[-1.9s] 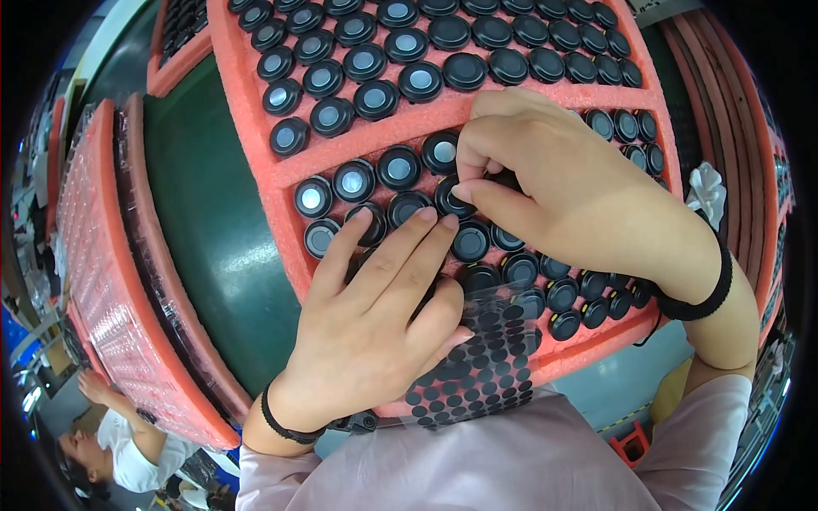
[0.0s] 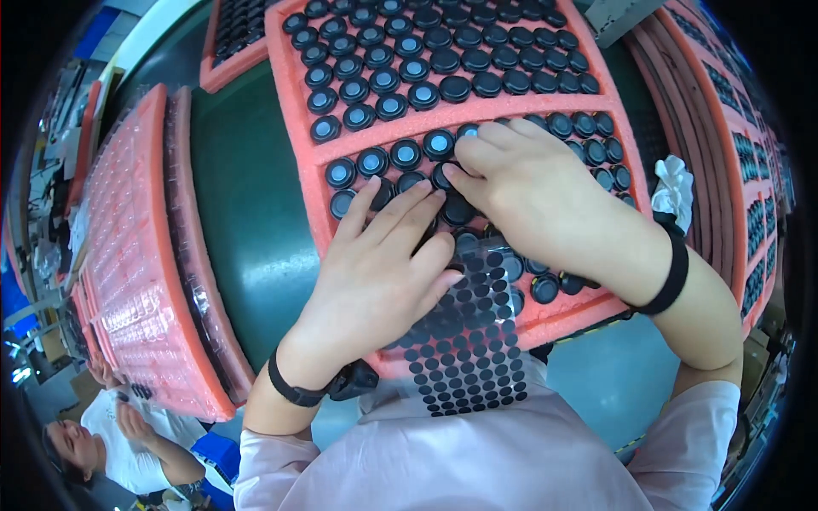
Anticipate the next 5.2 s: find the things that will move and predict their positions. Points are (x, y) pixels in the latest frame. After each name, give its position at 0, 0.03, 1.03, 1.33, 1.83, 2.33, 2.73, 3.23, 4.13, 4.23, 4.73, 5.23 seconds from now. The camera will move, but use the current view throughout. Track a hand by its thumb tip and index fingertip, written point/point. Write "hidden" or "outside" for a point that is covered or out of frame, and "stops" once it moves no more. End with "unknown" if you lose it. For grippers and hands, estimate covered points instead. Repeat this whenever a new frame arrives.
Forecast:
clear sheet of black dot stickers: (463, 332) (466, 343) (524, 502) (514, 508) (499, 502) (492, 474) (484, 381) (474, 298) (474, 295) (474, 296) (476, 298) (470, 314)
black round sticker: hidden hidden hidden hidden hidden (529, 490) (512, 195) (470, 162) (466, 171) stops
left hand: (443, 288)/(438, 255) (445, 294)/(440, 260) (496, 489)/(501, 498) (497, 491)/(507, 501) (481, 487)/(483, 502) (487, 469)/(470, 467) (489, 354)/(496, 309) (466, 282)/(458, 237) (463, 282)/(454, 242) (463, 282)/(455, 243) (464, 284)/(455, 242) (467, 288)/(453, 241)
right hand: (484, 187)/(454, 168) (489, 191)/(460, 171) (539, 508)/(560, 500) outside outside (525, 491)/(551, 494) (521, 204)/(531, 193) (478, 161)/(485, 153) (477, 166)/(482, 155) (477, 167)/(482, 155) (490, 157)/(484, 146) (501, 180)/(466, 161)

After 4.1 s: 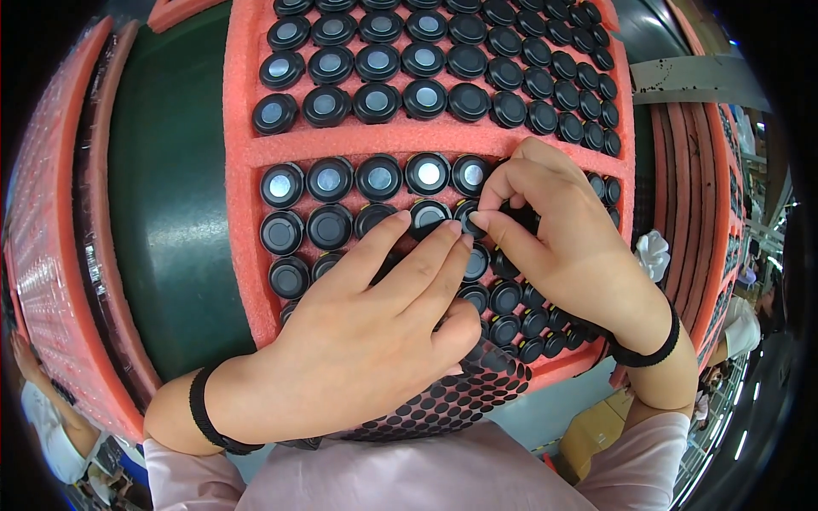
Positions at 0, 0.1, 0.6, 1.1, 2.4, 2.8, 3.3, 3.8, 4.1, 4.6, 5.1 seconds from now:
clear sheet of black dot stickers: (447, 393) (447, 394) (450, 399) (445, 430) (227, 441) (229, 432) (234, 432) (244, 409) (248, 395) stops
black round sticker: hidden hidden hidden hidden hidden hidden (198, 342) (197, 227) (221, 210) stops
left hand: (431, 365)/(435, 323) (431, 365)/(435, 324) (432, 369)/(436, 325) (444, 390)/(443, 340) (209, 361)/(176, 349) (218, 356)/(182, 332) (224, 364)/(186, 331) (234, 373)/(193, 328) (241, 367)/(202, 318) (243, 358)/(206, 308) unknown
right hand: (488, 217)/(501, 205) (488, 218)/(501, 206) (512, 213)/(514, 200) (526, 259)/(491, 223) (218, 355)/(174, 350) (224, 336)/(172, 340) (226, 336)/(177, 340) (204, 229)/(201, 216) (225, 209)/(231, 198) (230, 209)/(235, 199) (234, 206)/(236, 198)

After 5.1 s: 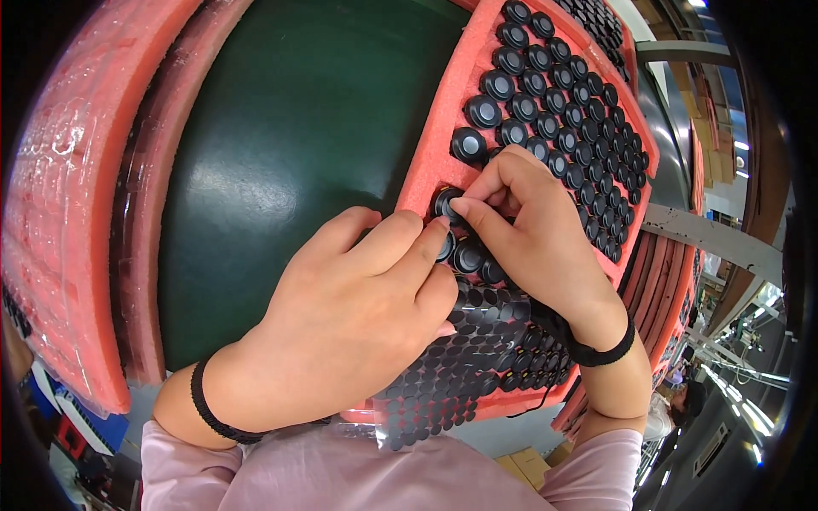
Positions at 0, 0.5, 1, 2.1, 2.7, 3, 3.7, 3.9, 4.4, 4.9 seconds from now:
clear sheet of black dot stickers: (448, 366) (450, 370) (453, 379) (451, 380) (454, 386) (459, 386) stops
right hand: (463, 205)/(477, 203) (491, 299)/(504, 276) (487, 315)/(498, 296) (492, 318)/(503, 306) (493, 331)/(491, 313) (489, 330)/(489, 315) (490, 327)/(487, 324) (494, 329)/(489, 324) (501, 347)/(500, 326) (502, 355)/(503, 323)

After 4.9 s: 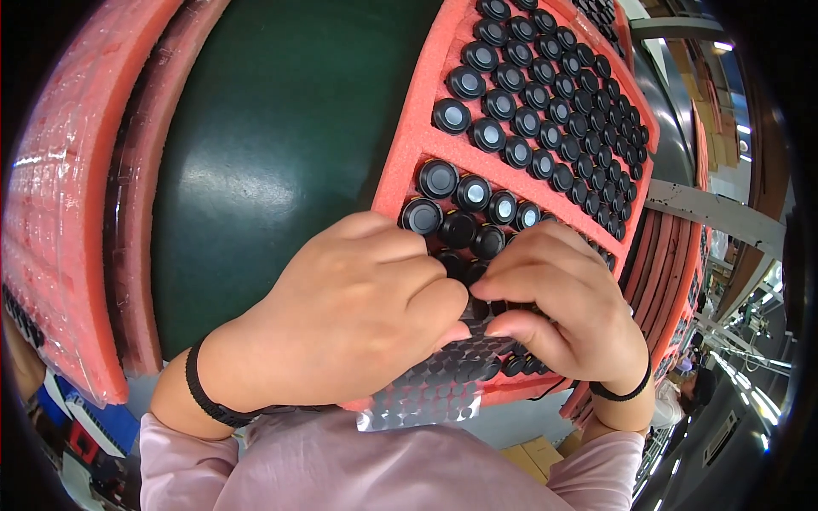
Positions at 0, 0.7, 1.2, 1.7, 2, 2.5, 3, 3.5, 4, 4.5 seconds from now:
clear sheet of black dot stickers: (445, 368) (431, 385) (422, 399) (411, 409) (414, 408) (413, 405) (414, 400) (433, 386) (443, 387) (442, 386)
left hand: (444, 335)/(436, 307) (455, 359)/(457, 310) (452, 372)/(453, 323) (450, 356)/(425, 345) (453, 355)/(428, 344) (454, 357)/(430, 340) (457, 362)/(430, 336) (466, 349)/(441, 315) (469, 361)/(452, 320) (467, 355)/(450, 322)
right hand: (489, 329)/(487, 292) (492, 332)/(504, 313) (496, 353)/(500, 332) (479, 364)/(487, 329) (481, 364)/(489, 331) (489, 359)/(492, 336) (494, 353)/(494, 333) (497, 340)/(505, 318) (500, 333)/(504, 313) (499, 337)/(501, 311)

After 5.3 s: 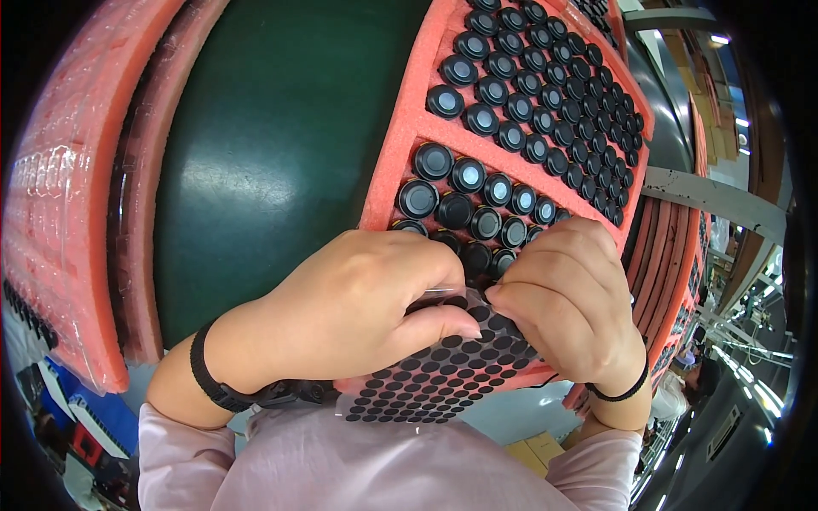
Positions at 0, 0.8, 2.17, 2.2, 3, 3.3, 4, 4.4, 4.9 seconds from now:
clear sheet of black dot stickers: (437, 362) (442, 368) (467, 388) (466, 388) (447, 399) (451, 397) (480, 321) (507, 303) (501, 306)
black round sticker: hidden hidden hidden hidden hidden hidden (500, 165) (485, 162) (479, 163)
left hand: (464, 334)/(441, 302) (465, 345)/(441, 312) (479, 377)/(473, 351) (478, 378)/(473, 351) (460, 383)/(462, 355) (464, 390)/(467, 357) (474, 302)/(462, 245) (490, 279)/(466, 224) (485, 278)/(461, 223)
right hand: (510, 325)/(502, 287) (505, 301)/(509, 291) (505, 348)/(507, 331) (507, 348)/(509, 330) (509, 344)/(507, 367) (513, 339)/(510, 361) (520, 165)/(530, 160) (516, 153)/(526, 156) (513, 157)/(524, 158)

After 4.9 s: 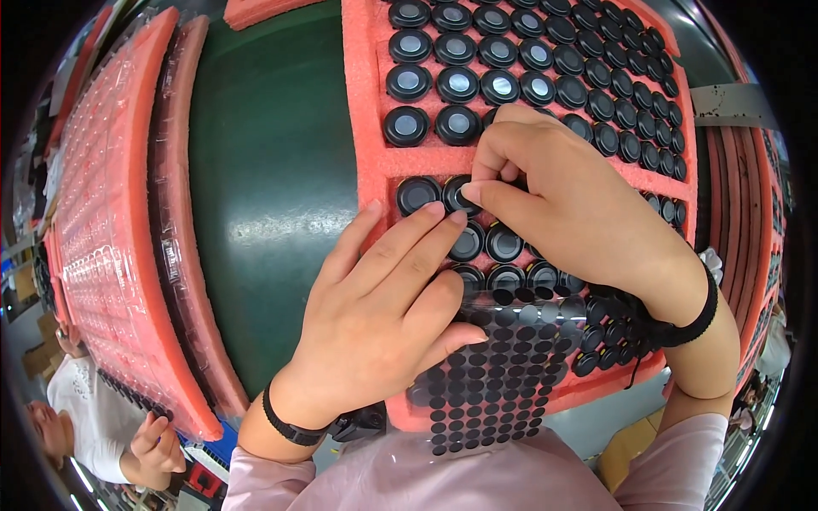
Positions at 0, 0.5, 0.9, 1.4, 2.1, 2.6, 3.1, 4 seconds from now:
clear sheet of black dot stickers: (492, 368) (493, 370) (493, 372) (491, 384) (539, 508) outside outside outside
black round sticker: (464, 193) (462, 193) (464, 192) (466, 194) (484, 200) stops
right hand: (478, 189)/(493, 182) (476, 190)/(491, 183) (479, 190)/(495, 180) (515, 223)/(487, 198) (585, 474)/(607, 459) outside outside outside

